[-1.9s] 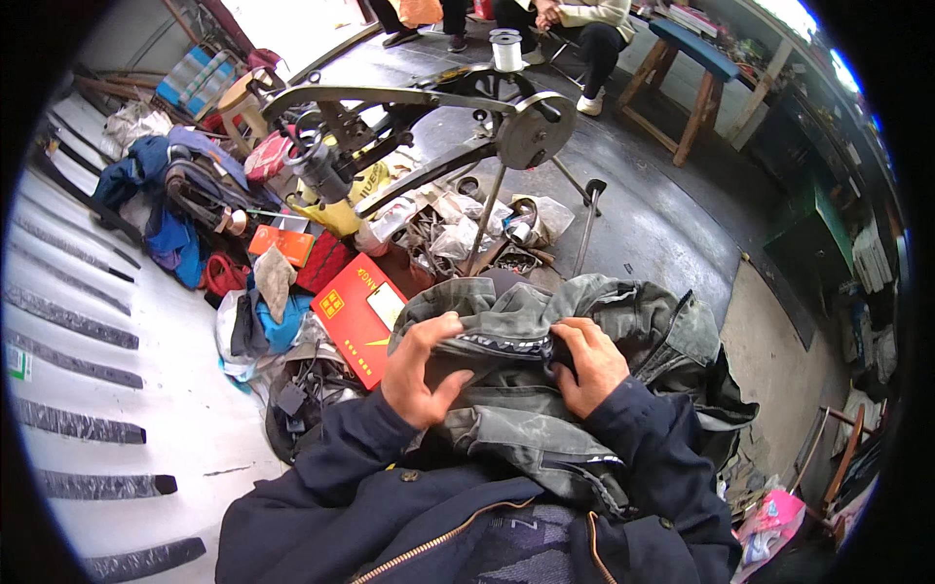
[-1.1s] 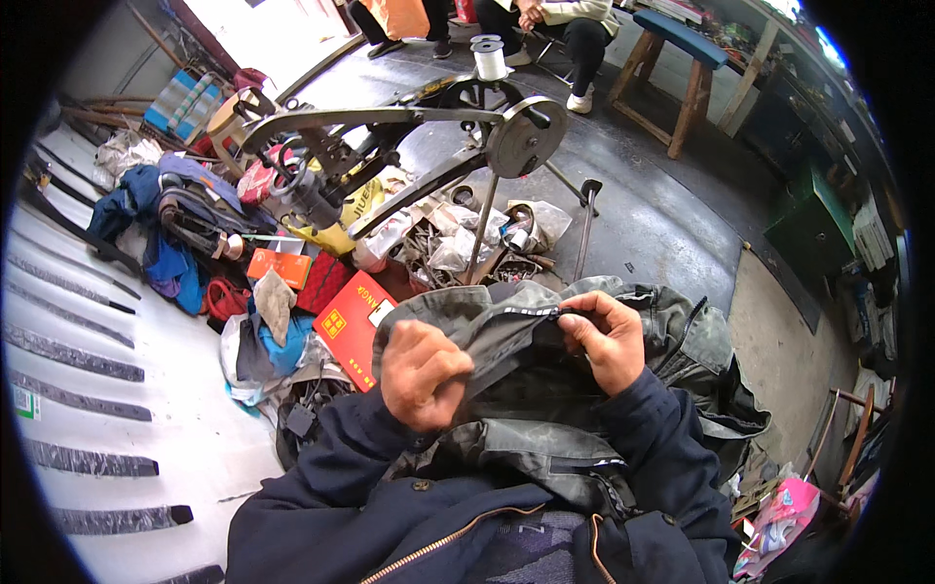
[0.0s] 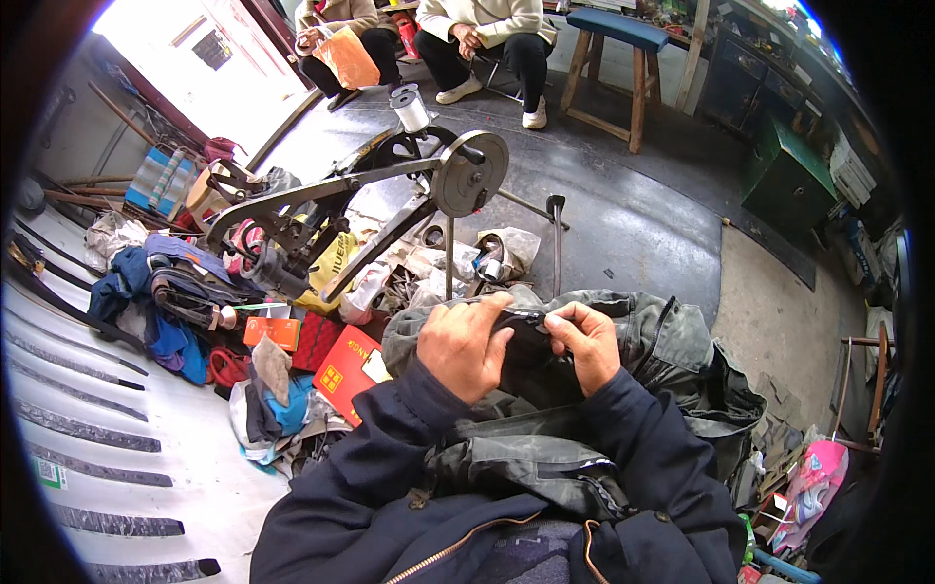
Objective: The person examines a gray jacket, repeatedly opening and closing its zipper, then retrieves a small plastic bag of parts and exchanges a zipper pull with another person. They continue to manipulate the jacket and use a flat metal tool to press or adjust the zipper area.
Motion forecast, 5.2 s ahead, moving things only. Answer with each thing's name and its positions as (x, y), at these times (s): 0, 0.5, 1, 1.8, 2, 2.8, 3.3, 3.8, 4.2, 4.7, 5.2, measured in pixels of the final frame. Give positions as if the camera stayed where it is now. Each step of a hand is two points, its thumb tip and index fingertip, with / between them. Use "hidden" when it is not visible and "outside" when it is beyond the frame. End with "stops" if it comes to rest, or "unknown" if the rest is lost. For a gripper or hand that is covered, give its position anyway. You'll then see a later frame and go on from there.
gray-green jacket: (562, 397) (563, 401) (560, 401) (549, 396) (550, 401) (544, 407) (558, 414) (567, 415) (548, 414) (545, 426) (578, 353)
left hand: (508, 332)/(510, 301) (505, 334)/(505, 315) (513, 339)/(506, 333) (534, 358)/(525, 341) (543, 350)/(533, 339) (514, 336)/(500, 340) (509, 368)/(484, 349) (518, 361)/(506, 351) (522, 357)/(507, 364) (523, 365)/(504, 375) (544, 369)/(540, 378)
right hand: (548, 318)/(546, 324) (543, 324)/(540, 333) (546, 327)/(548, 338) (553, 345)/(553, 351) (559, 342)/(559, 348) (528, 356)/(535, 346) (543, 360)/(544, 342) (554, 360)/(550, 352) (550, 370)/(547, 349) (541, 377)/(544, 366) (543, 341)/(526, 376)

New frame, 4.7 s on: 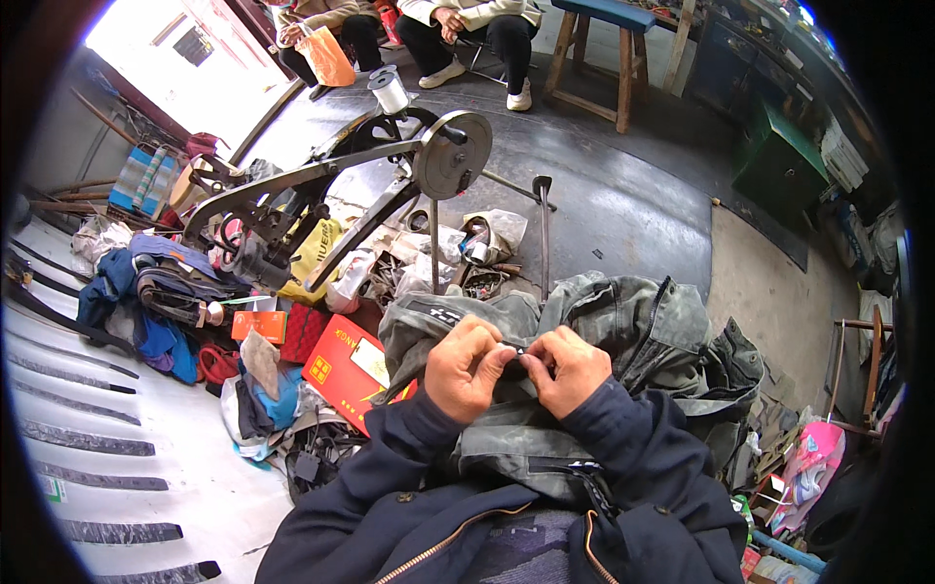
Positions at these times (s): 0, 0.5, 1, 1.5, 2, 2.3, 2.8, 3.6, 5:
gray-green jacket: (538, 412) (569, 336) (584, 356) (585, 359) (585, 357) (586, 357) (604, 359) (598, 362) (556, 382)
left hand: (512, 349)/(493, 360) (534, 353)/(531, 362) (524, 358)/(510, 371) (505, 355)/(500, 376) (511, 356)/(501, 375) (504, 358)/(499, 374) (534, 372)/(514, 365) (502, 345)/(511, 332) (542, 306)/(544, 298)
right hand: (531, 361)/(534, 349) (532, 324)/(516, 360) (526, 322)/(534, 355) (521, 328)/(528, 361) (515, 338)/(516, 363) (516, 340)/(519, 368) (511, 375)/(521, 346) (543, 354)/(531, 325) (552, 326)/(556, 316)

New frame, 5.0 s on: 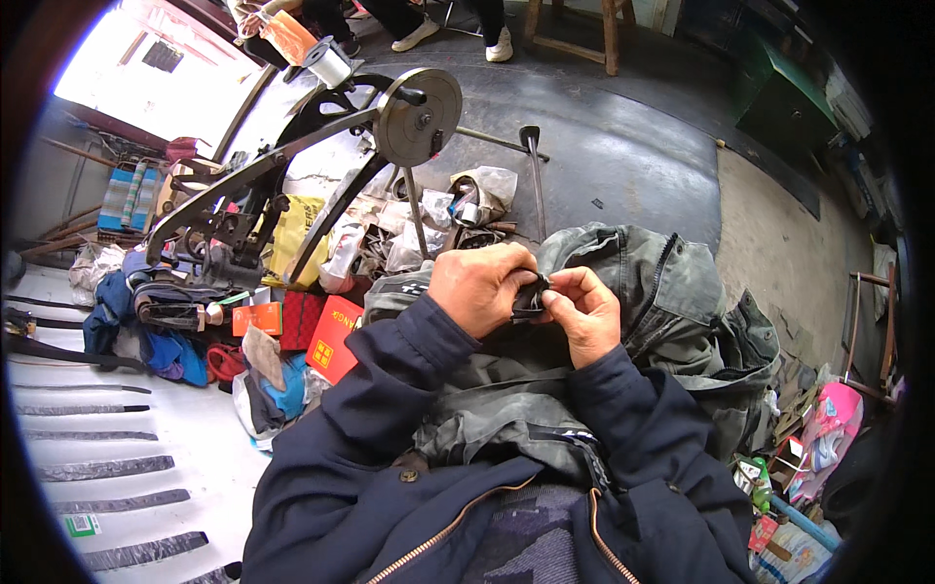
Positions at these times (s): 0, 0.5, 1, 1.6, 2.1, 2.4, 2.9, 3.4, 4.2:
gray-green jacket: (552, 358) (547, 357) (547, 359) (519, 369) (494, 377) (485, 368) (499, 368) (517, 387) (528, 384)
left hand: (530, 274)/(531, 265) (527, 267)/(523, 278) (521, 273)/(525, 282) (417, 362)/(412, 344) (428, 388)/(418, 382) (417, 372)/(401, 362) (405, 353)/(400, 341) (471, 361)/(469, 336) (478, 349)/(470, 344)
right hand: (544, 294)/(549, 283) (543, 293)/(546, 274) (543, 290)/(547, 286) (545, 307)/(549, 303) (517, 353)/(525, 349) (521, 349)/(531, 347) (518, 340)/(520, 347) (500, 350)/(510, 349) (517, 337)/(510, 322)

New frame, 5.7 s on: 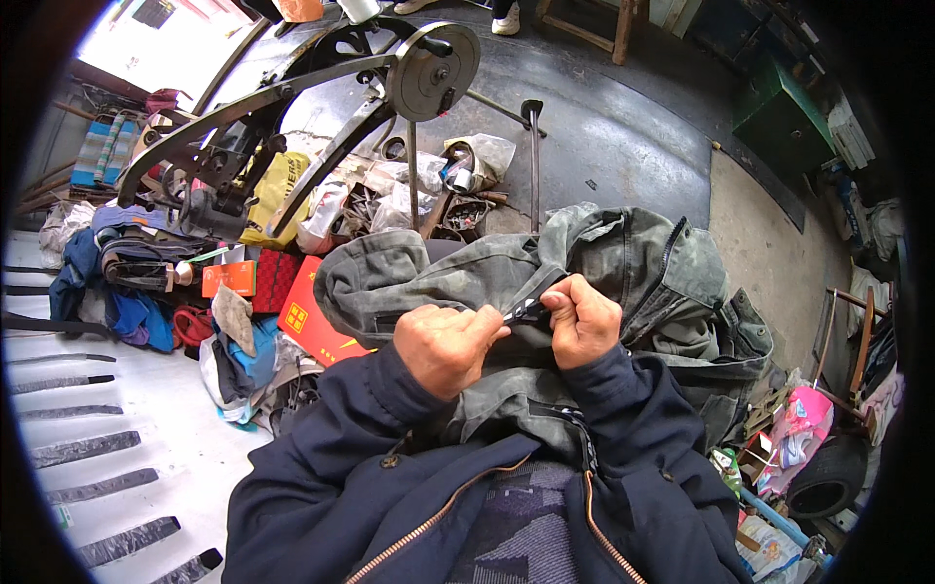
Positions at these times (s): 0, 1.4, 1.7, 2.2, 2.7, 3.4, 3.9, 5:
gray-green jacket: (541, 339) (545, 338) (545, 340) (552, 341) (558, 337) (579, 324) stops
small black zipper slider with pull: hidden hidden (538, 304) (557, 292) (604, 243) (589, 242) (577, 251) (645, 213)
left hand: (501, 332)/(486, 329) (505, 289)/(516, 316) (520, 296)/(525, 316) (542, 311)/(547, 300) (518, 330)/(528, 305) (563, 349)/(567, 330) (565, 280)/(559, 273) (543, 284)/(539, 280)
right hand: (548, 286)/(550, 297) (539, 297)/(541, 290) (546, 300)/(543, 284) (569, 270)/(564, 273) (607, 224)/(594, 240) (602, 230)/(583, 247) (585, 226)/(579, 240) (619, 215)/(601, 217)

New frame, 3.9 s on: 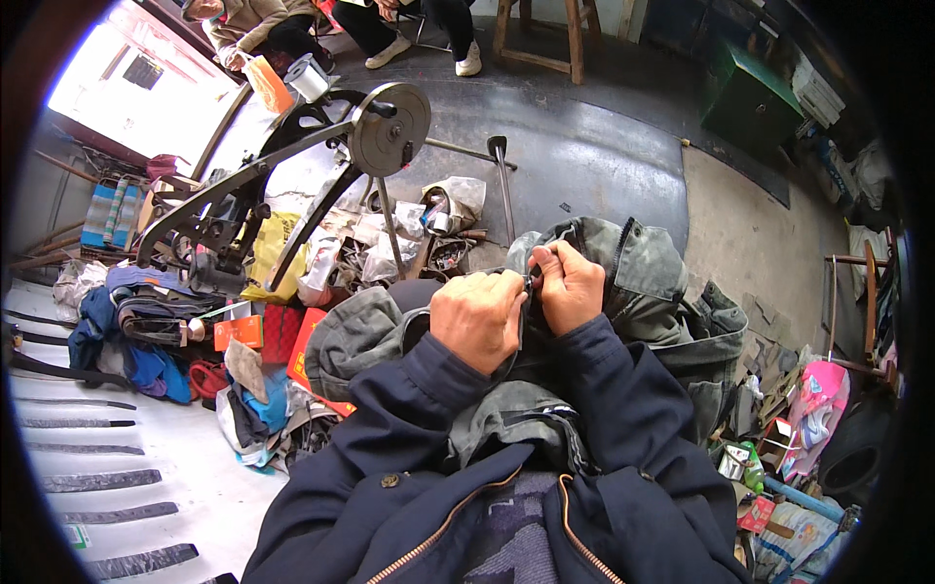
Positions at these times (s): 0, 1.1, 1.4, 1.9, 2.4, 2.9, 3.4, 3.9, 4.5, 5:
gray-green jacket: (541, 343) (539, 345) (536, 339) (535, 334) (536, 334) (539, 324) (521, 327) (504, 338) (544, 356) (556, 342)
small black zipper slider with pull: (535, 272) (594, 223) (560, 249) (554, 249) (548, 247) (549, 190) hidden hidden hidden hidden
left hand: (521, 300)/(513, 294) (502, 306)/(496, 303) (500, 295)/(490, 289) (504, 301)/(496, 289) (508, 302)/(500, 290) (512, 305)/(503, 294) (392, 334)/(373, 302) (366, 345)/(373, 367) (417, 395)/(413, 400) (427, 365)/(420, 354)
right hand: (537, 247)/(536, 262) (569, 231)/(554, 236) (571, 234)/(538, 247) (565, 239)/(545, 244) (560, 238)/(544, 248) (553, 216)/(569, 187) (536, 266)/(528, 246) (472, 383)/(460, 345) (446, 423)/(455, 396) (448, 374)/(444, 362)

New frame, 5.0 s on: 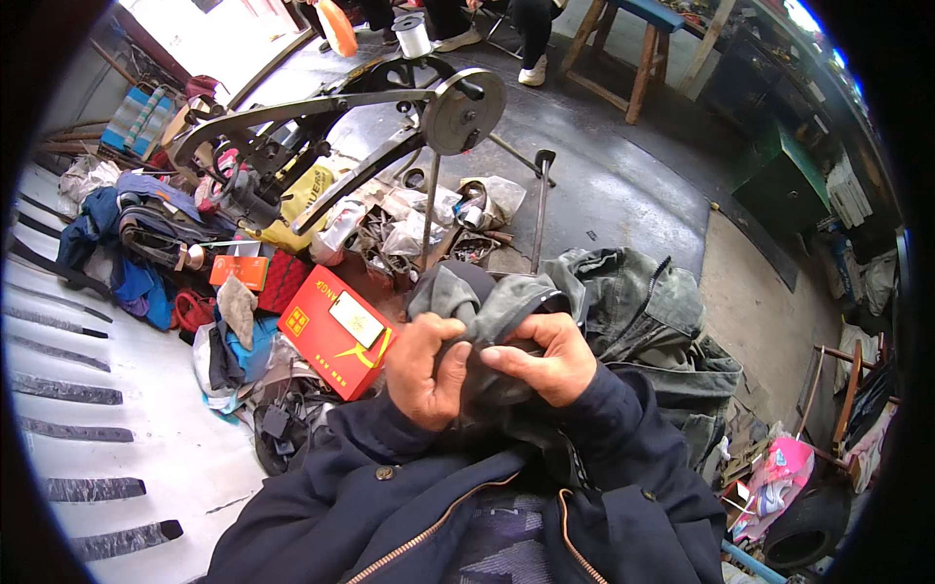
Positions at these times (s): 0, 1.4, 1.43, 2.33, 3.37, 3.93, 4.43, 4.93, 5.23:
gray-green jacket: (592, 350) (577, 344) (577, 345) (539, 355) (577, 348) (571, 321) stops
left hand: (462, 345)/(458, 333) (439, 368)/(433, 378) (433, 374)/(424, 386) (465, 356)/(456, 300) (474, 234)/(474, 227) (472, 217)/(473, 213) (474, 224)/(469, 223) (463, 216)/(462, 207) (462, 237)/(462, 225)
right hand: (483, 359)/(477, 347) (470, 381)/(466, 370) (465, 390)/(461, 376) (591, 400)/(589, 379) (585, 341)/(582, 327) (579, 317)/(572, 304) stops

